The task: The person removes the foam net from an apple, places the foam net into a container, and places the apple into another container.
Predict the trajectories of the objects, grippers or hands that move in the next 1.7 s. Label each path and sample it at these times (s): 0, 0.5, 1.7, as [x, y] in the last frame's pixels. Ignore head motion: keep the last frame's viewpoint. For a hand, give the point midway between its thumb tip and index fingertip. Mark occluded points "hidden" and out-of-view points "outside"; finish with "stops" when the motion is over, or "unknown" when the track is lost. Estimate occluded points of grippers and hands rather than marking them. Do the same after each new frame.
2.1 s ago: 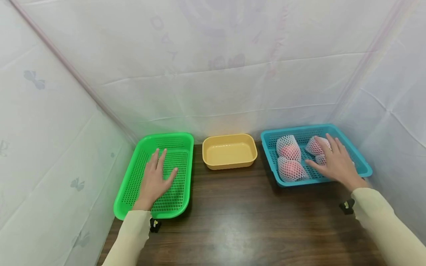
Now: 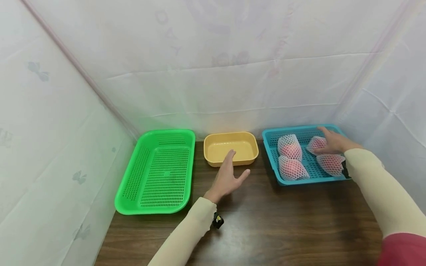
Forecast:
left hand: [237, 160] [257, 163] [274, 170]

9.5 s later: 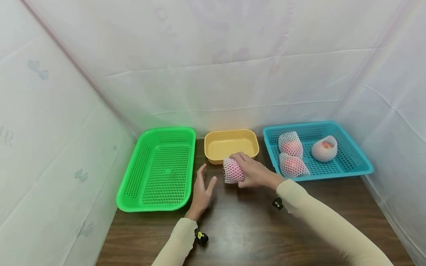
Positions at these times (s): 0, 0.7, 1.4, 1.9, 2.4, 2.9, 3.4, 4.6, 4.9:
red apple: [234, 171] [232, 177] [229, 179] stops
white foam net: [233, 171] [231, 177] [229, 179] [228, 181] [228, 181] [228, 180] [229, 180] [233, 179] [234, 179]
left hand: [205, 170] [204, 173] [204, 174] [204, 175] [206, 176] [208, 177] [207, 178] [215, 178] [218, 178]
right hand: [228, 171] [225, 177] [223, 179] [223, 181] [223, 181] [225, 179] [228, 179] [234, 178] [235, 178]

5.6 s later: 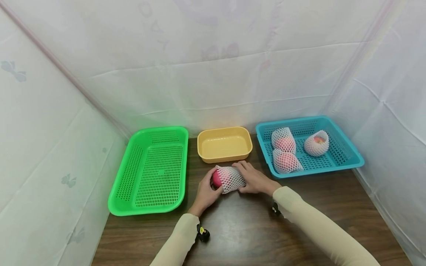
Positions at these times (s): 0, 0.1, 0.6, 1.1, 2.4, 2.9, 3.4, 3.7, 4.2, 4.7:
red apple: [220, 179] [220, 179] [219, 179] [216, 180] [208, 181] stops
white foam net: [230, 179] [230, 179] [229, 179] [225, 178] [222, 175] [222, 176] [221, 167] [220, 156] [215, 144] [214, 140]
left hand: [215, 177] [215, 177] [214, 178] [212, 179] [204, 180] stops
right hand: [229, 178] [229, 178] [228, 178] [227, 177] [225, 172] [225, 171] [223, 161] [222, 157] [215, 149] [212, 145]

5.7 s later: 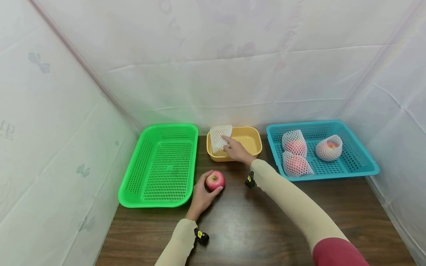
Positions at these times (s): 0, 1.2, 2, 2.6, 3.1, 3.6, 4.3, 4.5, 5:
red apple: [215, 180] [215, 180] [217, 180] [218, 182] [217, 179] [208, 167] [192, 154] [188, 152] [181, 152]
left hand: [212, 179] [212, 179] [213, 184] [214, 183] [213, 180] [203, 169] [187, 154] [183, 153] [176, 151]
right hand: [217, 140] [218, 148] [217, 150] [215, 159] [213, 162] [206, 166] [194, 168] [191, 169] [188, 170]

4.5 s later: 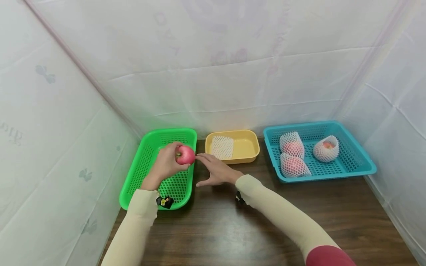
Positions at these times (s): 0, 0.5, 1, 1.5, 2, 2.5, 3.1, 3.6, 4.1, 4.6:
red apple: [186, 155] [180, 155] [173, 153] [165, 155] [161, 161] [160, 166] stops
left hand: [181, 156] [174, 154] [167, 153] [159, 154] [156, 161] [154, 166] [154, 166] [154, 166] [154, 166] [153, 153]

